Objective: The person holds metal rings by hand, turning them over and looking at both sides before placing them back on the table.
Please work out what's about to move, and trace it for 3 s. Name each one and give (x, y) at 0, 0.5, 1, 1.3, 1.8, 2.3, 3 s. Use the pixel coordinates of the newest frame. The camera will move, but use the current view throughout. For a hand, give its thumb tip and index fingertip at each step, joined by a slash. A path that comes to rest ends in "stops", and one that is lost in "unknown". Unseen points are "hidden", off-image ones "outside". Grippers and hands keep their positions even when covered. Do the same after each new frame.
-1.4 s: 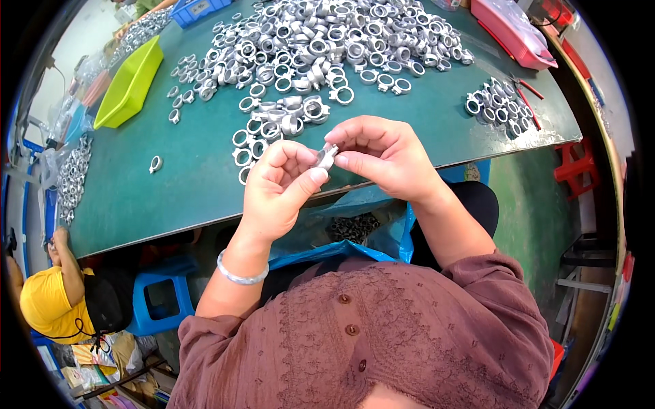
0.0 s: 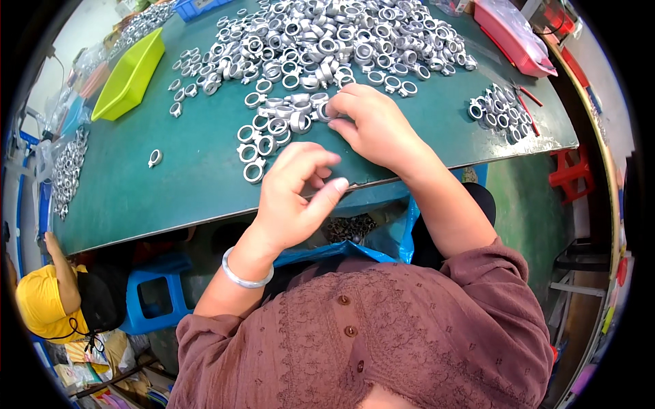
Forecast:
silver metal ring with tab: (326, 109) (316, 152) (320, 160) (319, 159) (322, 158) (321, 158) (325, 165)
left hand: (337, 183)/(337, 160) (308, 149)/(313, 140) (308, 153)/(320, 143) (303, 149)/(320, 147) (313, 162)/(307, 143) (324, 177)/(297, 123) (300, 159)/(316, 146)
right hand: (335, 123)/(333, 113) (331, 163)/(329, 140) (327, 169)/(331, 150) (330, 169)/(331, 148) (336, 165)/(330, 151) (342, 166)/(335, 145) (342, 151)/(334, 157)

